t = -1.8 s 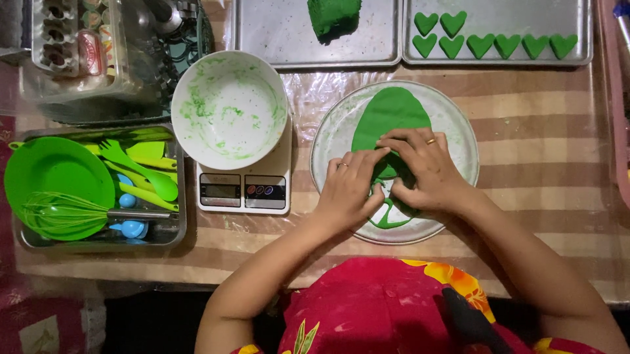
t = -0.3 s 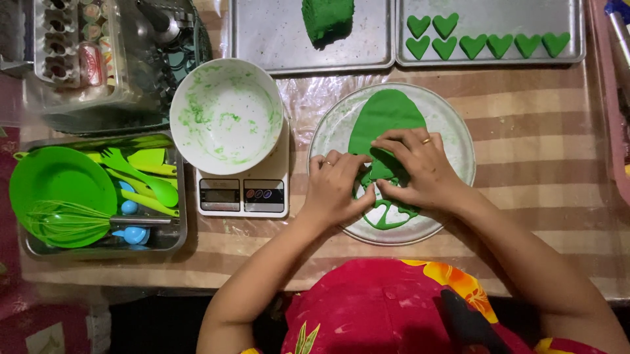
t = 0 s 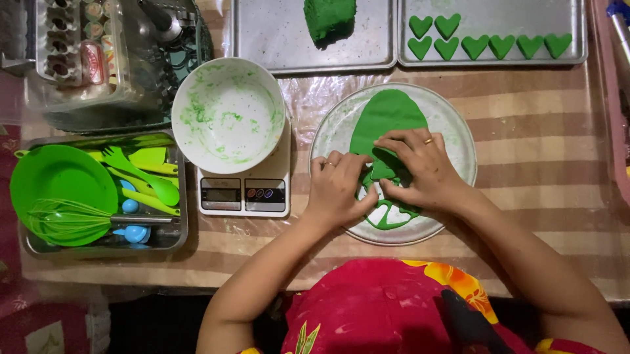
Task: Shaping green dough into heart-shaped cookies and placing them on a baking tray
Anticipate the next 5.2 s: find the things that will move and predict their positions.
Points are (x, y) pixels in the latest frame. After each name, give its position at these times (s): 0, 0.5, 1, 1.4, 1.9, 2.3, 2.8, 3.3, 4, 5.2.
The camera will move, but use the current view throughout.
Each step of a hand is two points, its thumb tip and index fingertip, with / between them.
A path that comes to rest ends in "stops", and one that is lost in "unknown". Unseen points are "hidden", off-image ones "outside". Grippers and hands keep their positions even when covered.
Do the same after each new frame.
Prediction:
left hand: (373, 187)/(371, 159) (369, 187)/(366, 164) (367, 186)/(363, 165) (366, 185)/(363, 162) (361, 175)/(366, 172) (370, 178)/(370, 171) (373, 178)/(371, 169) (372, 177)/(370, 169) (375, 184)/(372, 153) (377, 186)/(371, 154)
right hand: (381, 183)/(376, 144) (381, 181)/(376, 144) (382, 182)/(376, 144) (382, 182)/(377, 144) (383, 178)/(382, 147) (385, 175)/(383, 150) (381, 177)/(382, 160) stops

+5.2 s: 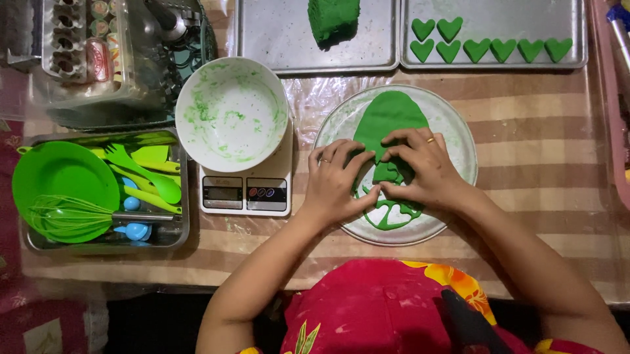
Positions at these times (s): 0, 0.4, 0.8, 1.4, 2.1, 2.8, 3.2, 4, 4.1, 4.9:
small metal heart cookie cutter: (387, 172) (387, 172) (387, 172) (386, 173) (400, 172) (381, 184) stops
left hand: (378, 187)/(373, 155) (379, 187)/(368, 173) (378, 186)/(369, 170) (377, 187)/(369, 168) (367, 183)/(374, 160) (383, 196)/(377, 153) (386, 195)/(386, 160) (380, 187)/(379, 172) (378, 187)/(377, 173) (377, 186)/(371, 157)
right hand: (381, 183)/(387, 160) (383, 181)/(388, 160) (381, 181)/(388, 160) (381, 184)/(386, 162) (391, 183)/(403, 159) (379, 189)/(380, 178) (380, 197)/(377, 182) (380, 189)/(386, 174) (381, 185)/(387, 176) (379, 182)/(380, 172)

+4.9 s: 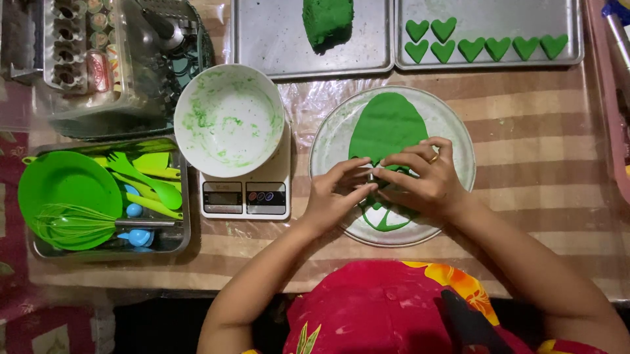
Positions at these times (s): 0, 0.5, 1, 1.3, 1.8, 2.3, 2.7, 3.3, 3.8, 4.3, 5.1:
left hand: (374, 186)/(368, 158) (373, 192)/(373, 159) (374, 195)/(374, 158) (374, 195)/(378, 163) (379, 188)/(377, 166) (376, 188)/(377, 172) stops

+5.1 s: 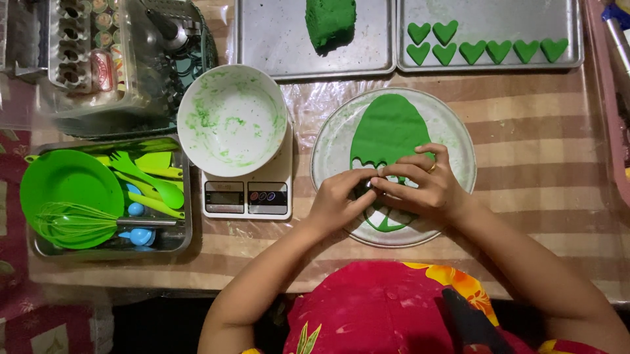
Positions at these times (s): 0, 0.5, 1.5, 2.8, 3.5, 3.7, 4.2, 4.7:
small metal heart cookie cutter: (367, 185) (369, 184) (369, 185) (373, 180) (372, 175) (371, 175) (373, 174) (380, 175)
left hand: (377, 188)/(380, 173) (381, 190)/(382, 169) (378, 191)/(383, 170) (381, 190)/(379, 161) (381, 190)/(373, 157) (379, 189)/(372, 157) (377, 186)/(372, 159) (375, 185)/(382, 164)
right hand: (377, 184)/(375, 183) (378, 190)/(376, 177) (379, 190)/(377, 182) (376, 185)/(377, 169) (377, 185)/(379, 172) (378, 183)/(377, 170) (376, 179)/(379, 167) (385, 180)/(386, 171)

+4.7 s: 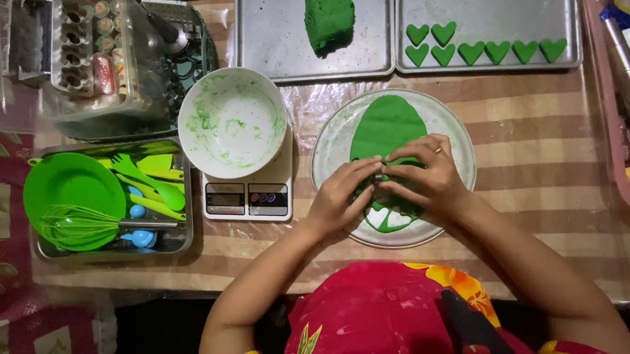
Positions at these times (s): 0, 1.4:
small metal heart cookie cutter: (379, 176) (382, 153)
left hand: (375, 186)/(381, 165) (374, 159)/(379, 143)
right hand: (384, 181)/(385, 172) (384, 152)/(388, 137)

